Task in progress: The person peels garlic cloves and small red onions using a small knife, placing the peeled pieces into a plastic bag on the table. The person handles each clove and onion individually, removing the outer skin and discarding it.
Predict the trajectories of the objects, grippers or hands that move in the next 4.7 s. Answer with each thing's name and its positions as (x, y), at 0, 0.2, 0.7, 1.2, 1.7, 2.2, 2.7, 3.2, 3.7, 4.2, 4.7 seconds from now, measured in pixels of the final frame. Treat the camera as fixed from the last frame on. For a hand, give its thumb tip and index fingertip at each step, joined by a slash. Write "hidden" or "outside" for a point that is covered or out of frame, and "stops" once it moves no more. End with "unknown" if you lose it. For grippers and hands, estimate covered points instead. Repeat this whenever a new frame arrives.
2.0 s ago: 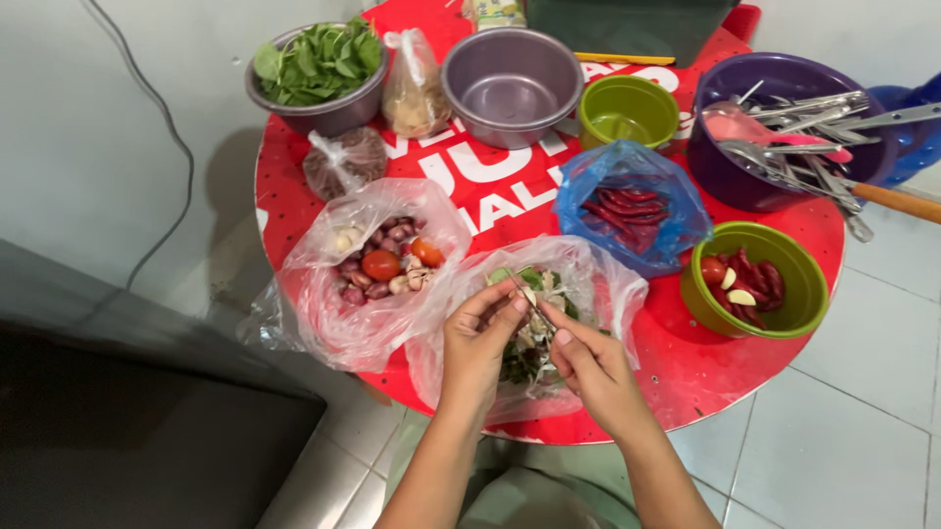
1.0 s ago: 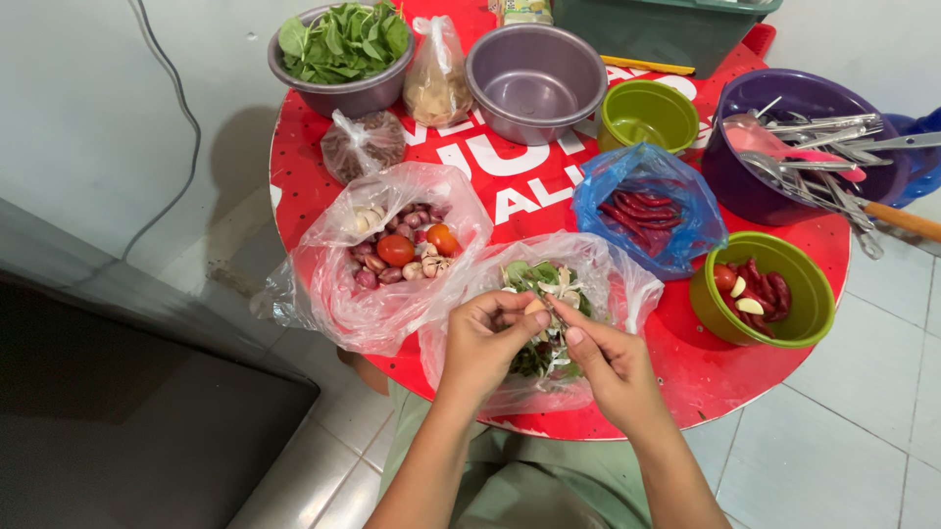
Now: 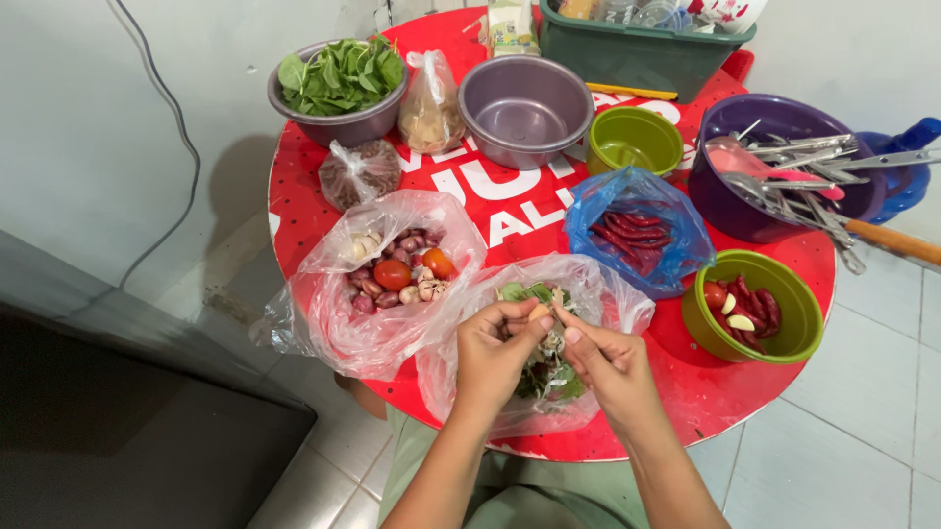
small knife with red handle: (563, 326) (564, 324) (566, 315) (576, 326) (597, 306) (545, 308) (562, 322) (565, 322) (573, 319) (559, 319) (558, 318)
left hand: (546, 321)/(540, 307) (549, 321)/(541, 310) (546, 319)/(539, 299) (534, 313)/(549, 299) (533, 322)/(539, 307) (529, 311)/(531, 297) (531, 314)/(534, 302) (539, 323)/(542, 299) (549, 332)/(550, 308) (537, 326)/(535, 303) (540, 323)/(535, 298)
right hand: (570, 332)/(558, 305) (572, 330)/(560, 305) (581, 314)/(566, 339) (587, 329)/(572, 308) (608, 310)/(596, 287) (568, 334)/(555, 300) (570, 333)/(559, 309) (574, 344)/(562, 304) (584, 326)/(579, 305) (571, 342)/(554, 306) (571, 345)/(555, 306)

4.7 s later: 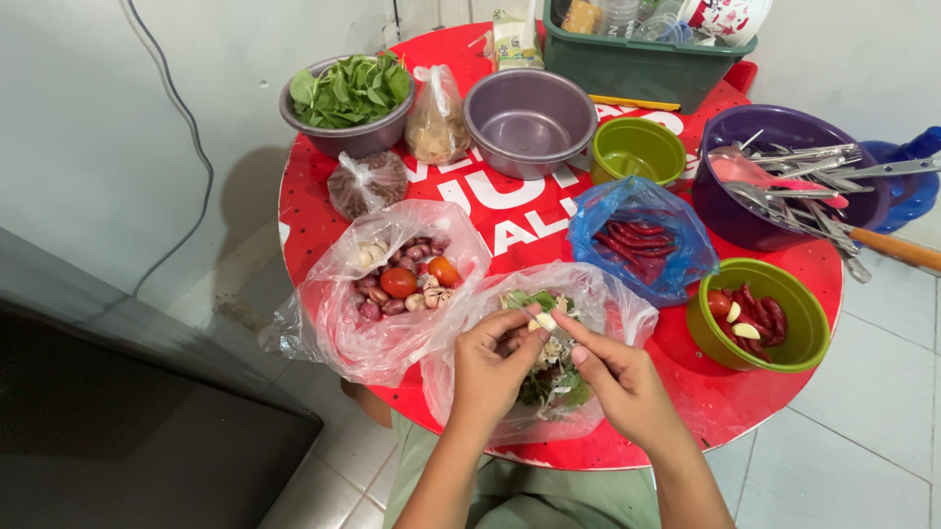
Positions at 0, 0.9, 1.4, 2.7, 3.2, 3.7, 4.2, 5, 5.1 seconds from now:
small knife with red handle: (562, 328) (570, 329) (563, 321) (576, 327) (572, 322) (557, 332) (580, 323) (577, 313) (578, 312)
left hand: (543, 332)/(539, 308) (543, 334)/(543, 314) (543, 333)/(543, 308) (540, 335)/(522, 298) (532, 326)/(523, 296) (524, 319)/(517, 299) (528, 322)/(532, 308) (535, 328)/(532, 305) (530, 329)/(523, 305)
right hand: (574, 354)/(558, 316) (589, 343)/(567, 318) (589, 345)/(568, 319) (588, 346)/(574, 310) (583, 345)/(578, 304) (567, 355)/(559, 312) (585, 344)/(574, 309) (592, 335)/(578, 311) (593, 335)/(579, 309)

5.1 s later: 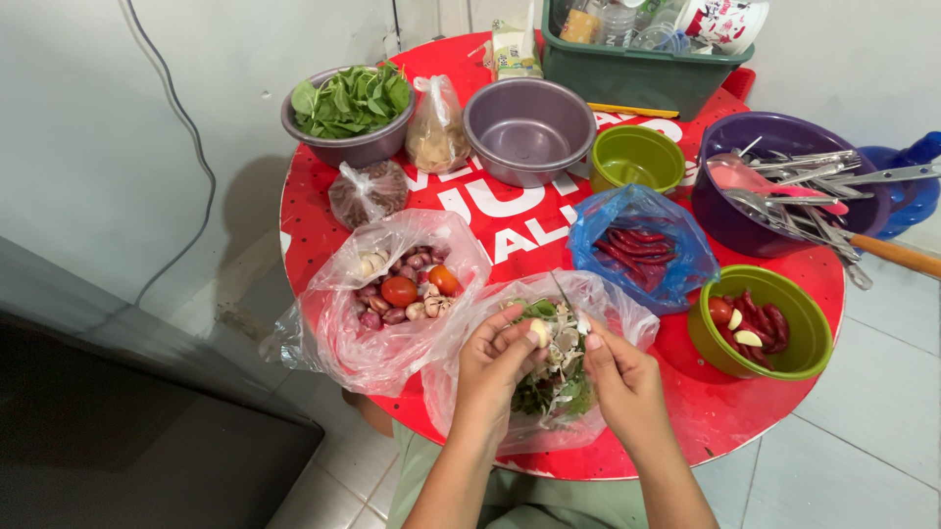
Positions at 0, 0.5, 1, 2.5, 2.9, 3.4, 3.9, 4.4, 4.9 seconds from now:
small knife with red handle: (576, 317) (560, 334) (567, 335) (555, 335) (556, 332) (552, 333) (548, 334) (547, 340) (635, 332)
garlic clove: (538, 332) (537, 326) (540, 328) (511, 330) (508, 329) (506, 330) (505, 328) (506, 328) (601, 334)
left hand: (529, 334)/(522, 310) (527, 329)/(519, 310) (529, 332)/(525, 311) (494, 329)/(505, 315) (497, 330)/(502, 316) (494, 329)/(500, 317) (493, 329)/(500, 317) (492, 329)/(501, 315) (590, 330)/(592, 323)
right hand: (591, 340)/(578, 314) (567, 357)/(555, 320) (572, 349)/(559, 322) (566, 358)/(551, 320) (571, 356)/(567, 322) (562, 357)/(552, 331) (555, 359)/(556, 340) (555, 364)/(558, 329) (608, 346)/(611, 329)

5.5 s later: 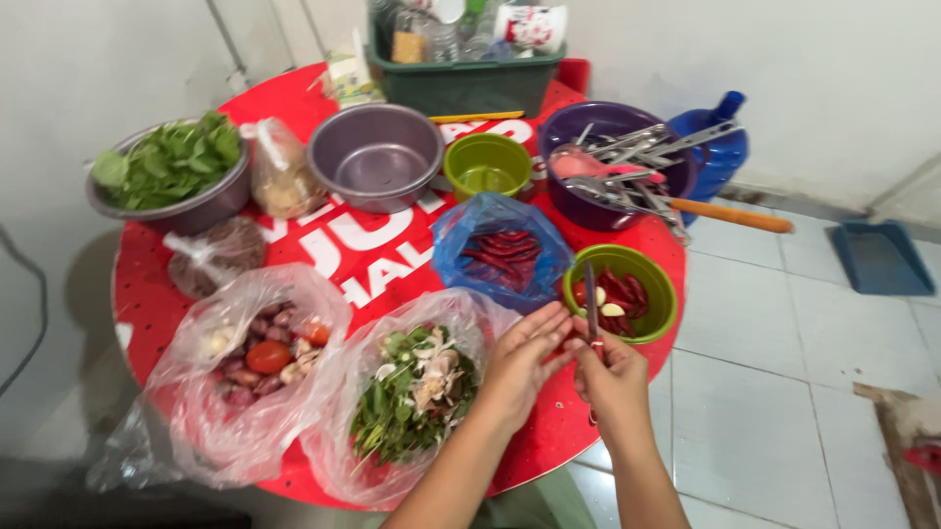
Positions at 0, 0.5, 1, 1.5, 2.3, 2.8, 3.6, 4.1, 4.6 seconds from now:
small knife with red handle: (593, 319) (410, 340) (321, 337) (331, 335) (448, 346) (443, 387) (453, 381) (451, 385) (448, 373)
small red onion: hidden hidden hidden (259, 360) (391, 373) (414, 391) (420, 397) (417, 389) (412, 384)
left hand: (552, 332)/(559, 303) (369, 370)/(388, 385) (260, 359)/(264, 344) (274, 360)/(261, 348) (395, 394)/(378, 368) (424, 404)/(415, 378) (429, 411)/(419, 381) (422, 403)/(413, 364) (403, 394)/(413, 364)
right hand: (576, 343)/(575, 323) (400, 360)/(414, 375) (316, 358)/(313, 349) (327, 355)/(331, 351) (420, 371)/(418, 361) (461, 406)/(442, 373) (475, 390)/(448, 384) (474, 387)/(459, 404) (470, 385)/(451, 356)

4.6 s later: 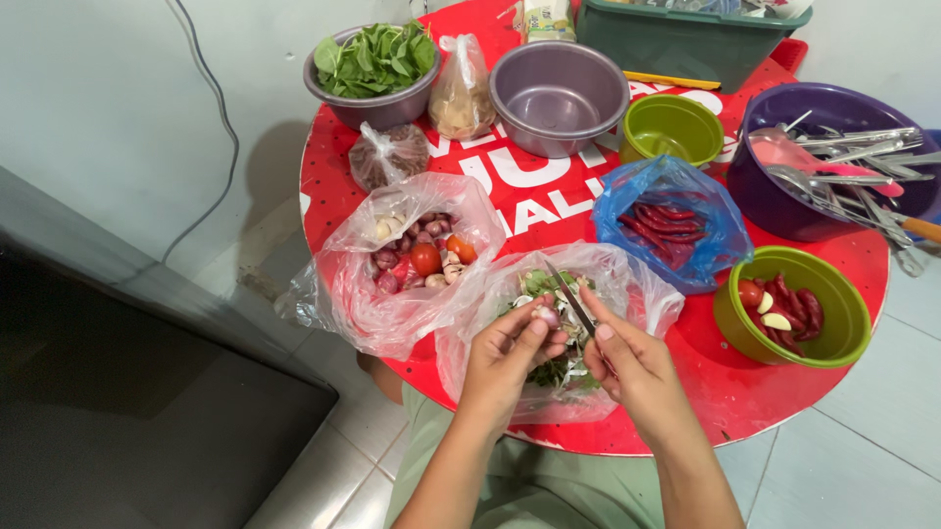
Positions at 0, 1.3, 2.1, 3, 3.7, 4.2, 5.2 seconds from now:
small knife with red handle: (582, 317) (572, 329) (576, 327) (561, 324) (567, 330) (575, 329) (608, 312)
small red onion: (545, 317) (543, 317) (542, 311) (536, 317) (541, 316) (548, 319) (565, 328)
right hand: (605, 334)/(586, 303) (582, 352)/(568, 306) (587, 345)/(576, 303) (575, 344)/(562, 311) (580, 350)/(563, 311) (587, 349)/(574, 308) (584, 328)/(578, 317)

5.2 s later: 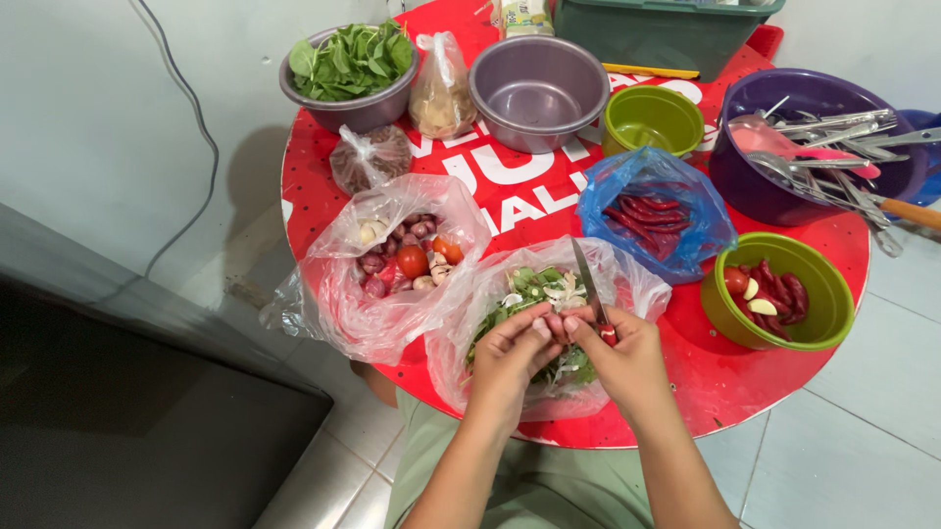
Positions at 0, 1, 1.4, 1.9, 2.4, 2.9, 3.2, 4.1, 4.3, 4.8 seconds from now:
small knife with red handle: (595, 306) (587, 281) (591, 302) (740, 331) (705, 336) (572, 328) (567, 338) (571, 345) (563, 338) (568, 347)
small red onion: (554, 323) (528, 318) (534, 317) (602, 354) (597, 337) (549, 322) (545, 326) stops
left hand: (541, 328)/(546, 307) (522, 327)/(507, 290) (526, 322)/(511, 288) (632, 359)/(616, 336) (604, 336)/(604, 307) (554, 338)/(542, 314) (546, 340)/(537, 323) stops
right hand: (573, 322)/(567, 312) (578, 292)/(581, 270) (577, 303)/(574, 284) (695, 352)/(693, 350) (673, 341)/(675, 325) (594, 344)/(555, 333) (582, 356)/(558, 318) (579, 368)/(564, 323) stops

